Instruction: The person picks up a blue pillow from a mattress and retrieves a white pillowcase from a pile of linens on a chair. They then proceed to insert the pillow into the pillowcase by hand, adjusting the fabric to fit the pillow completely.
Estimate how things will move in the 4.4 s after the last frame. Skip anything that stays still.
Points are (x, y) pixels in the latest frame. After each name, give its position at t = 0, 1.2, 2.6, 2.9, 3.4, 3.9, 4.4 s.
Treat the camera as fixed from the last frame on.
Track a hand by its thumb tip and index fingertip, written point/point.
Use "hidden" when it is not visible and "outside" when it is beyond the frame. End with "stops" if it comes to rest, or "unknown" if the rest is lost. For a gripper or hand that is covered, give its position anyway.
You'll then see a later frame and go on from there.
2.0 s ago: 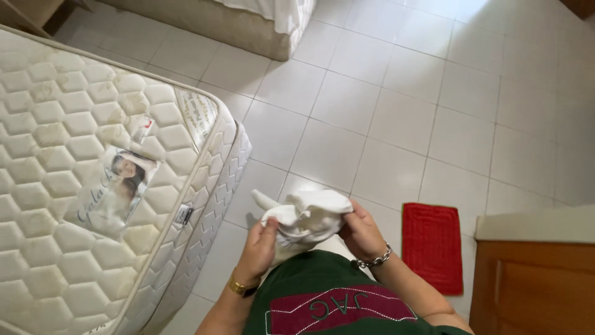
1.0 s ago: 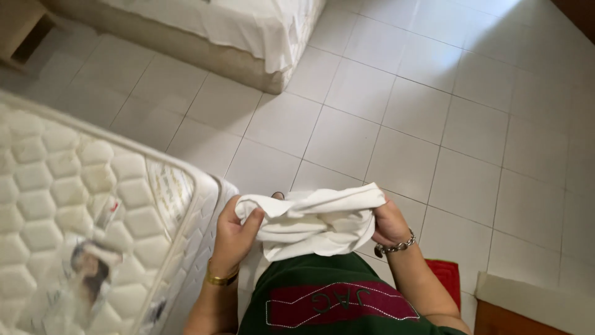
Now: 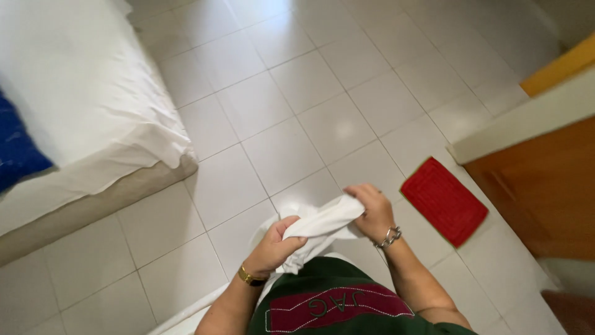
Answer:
white pillowcase: (316, 228) (411, 334) (355, 280) (320, 254) (259, 267) (223, 214) (69, 104)
left hand: (305, 238)/(312, 232) (395, 317)/(395, 280) (333, 267)/(341, 253) (317, 299)/(321, 269) (258, 285)/(262, 262) (220, 233)/(208, 222) (107, 178)/(97, 169)
right hand: (349, 205)/(345, 191) outside/(427, 315) (378, 328)/(372, 281) (351, 241)/(343, 232) (278, 260)/(265, 246) (232, 211)/(225, 210) (131, 103)/(117, 99)

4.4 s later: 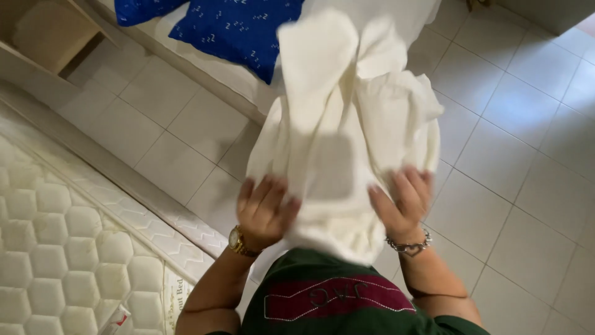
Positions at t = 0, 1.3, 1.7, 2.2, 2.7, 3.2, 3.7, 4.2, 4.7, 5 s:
white pillowcase: (342, 140) (229, 101) (222, 75) (213, 34) (220, 90) (287, 130) (344, 157) (349, 196) (342, 169) (334, 166)
left hand: (291, 203)/(295, 196) (220, 125)/(217, 95) (209, 91)/(213, 78) (210, 44)/(202, 41) (217, 100)/(194, 104) (298, 141)/(284, 154) (360, 150)/(333, 174) (390, 196)/(390, 191) (362, 154)/(343, 193) (344, 166)/(328, 169)
right hand: (373, 184)/(373, 184) (253, 108)/(248, 98) (245, 79)/(238, 65) (239, 23)/(225, 20) (253, 76)/(227, 84) (286, 114)/(272, 130) (352, 138)/(343, 158) (318, 146)/(319, 144) (336, 162)/(319, 170) (335, 159)/(318, 162)

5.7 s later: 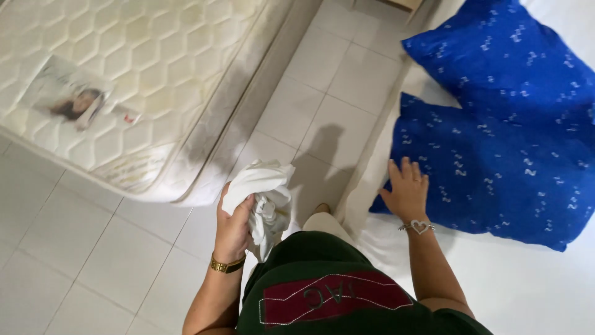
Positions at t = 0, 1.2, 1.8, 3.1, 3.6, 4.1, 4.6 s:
white pillowcase: (260, 200) (213, 168) (50, 267) outside outside outside outside
blue pillow with Z pattern: (493, 172) (400, 174) (233, 164) outside outside outside (93, 74)
left hand: (251, 196)/(249, 179) (183, 169)/(183, 152) (31, 271)/(20, 264) outside outside (55, 123)/(7, 103) (54, 89)/(11, 78)
right hand: (382, 191)/(392, 160) (471, 209)/(470, 199) (284, 116)/(288, 114) (61, 152)/(45, 152) (48, 140)/(34, 140) (59, 74)/(41, 70) (78, 91)/(71, 99)

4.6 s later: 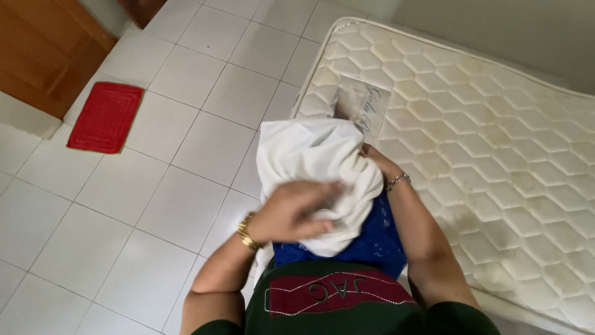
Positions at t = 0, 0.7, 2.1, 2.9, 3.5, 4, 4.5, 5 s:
white pillowcase: (316, 172) (392, 158) (324, 195) (310, 166) (288, 167) (251, 161) (246, 175) (337, 157)
blue pillow with Z pattern: (363, 237) (249, 202) hidden (405, 204) (406, 207) (378, 203) (389, 198) (392, 248)
left hand: (333, 226)/(339, 185) (308, 134)/(320, 109) (147, 155)/(147, 160) (323, 232)/(313, 193) (308, 242)/(313, 235) (290, 207)/(272, 190) (336, 210)/(339, 207) (234, 182)/(231, 182)
right hand: (353, 155)/(346, 139) (452, 159)/(459, 146) outside/(469, 313) (372, 203)/(383, 181) (374, 136)/(364, 129) (329, 165)/(326, 158) (307, 182)/(303, 176) (342, 177)/(340, 168)

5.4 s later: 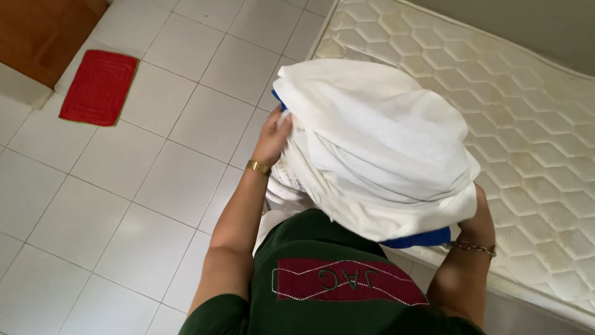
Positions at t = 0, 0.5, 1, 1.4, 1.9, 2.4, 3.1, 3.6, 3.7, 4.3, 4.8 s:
white pillowcase: (377, 147) (399, 110) (367, 147) (333, 129) (333, 121) (324, 135) (411, 89) (335, 120) (336, 112) (333, 112) (330, 109)
blue pillow with Z pattern: (414, 238) (304, 174) (288, 173) (264, 169) (298, 178) (295, 194) (424, 199) (378, 206) (378, 203) (378, 193) (379, 196)
left hand: (294, 118)/(290, 114) (304, 78)/(310, 86) (321, 98)/(309, 99) (269, 62)/(289, 65) (275, 81)/(272, 93) (231, 103)/(225, 70) (316, 139)/(322, 120) (296, 174)/(289, 174) (303, 167)/(296, 167) (315, 167)/(312, 151) (326, 155)/(322, 141)
right hand: (406, 170)/(410, 159) (489, 177)/(504, 162) (412, 144)/(417, 137) (363, 145)/(379, 124) (383, 145)/(380, 135) (385, 183)/(394, 178) (452, 203)/(479, 204) (330, 218)/(338, 211) (330, 216)/(338, 207) (364, 209)/(355, 179) (409, 200)/(396, 188)

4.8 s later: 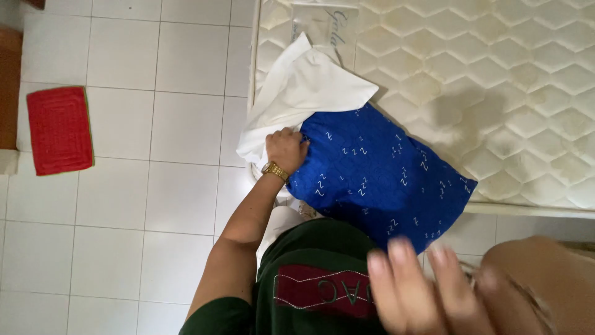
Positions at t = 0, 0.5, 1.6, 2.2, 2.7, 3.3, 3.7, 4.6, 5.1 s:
white pillowcase: (297, 93) (292, 95) (321, 136) (278, 118) (276, 113) (259, 124) (240, 148) (240, 98) (284, 138)
blue pillow with Z pattern: (377, 172) (371, 163) hidden (372, 170) (350, 194) (357, 156) (359, 172) (391, 219) (369, 201)
left hand: (309, 145)/(300, 130) (276, 116)/(248, 113) (352, 227)/(362, 210) (335, 210)/(334, 203) (299, 150)/(286, 115) (248, 120)/(220, 100) (303, 150)/(300, 147) (372, 201)/(385, 197) (348, 226)/(356, 223)
right hand: (398, 253)/(378, 257) (356, 214)/(377, 164) (366, 194)/(367, 177) (293, 181)/(289, 172) (359, 118)/(355, 112) (343, 150)/(346, 152) (358, 142)/(367, 114) (336, 142)/(319, 135) (404, 158)/(391, 138)

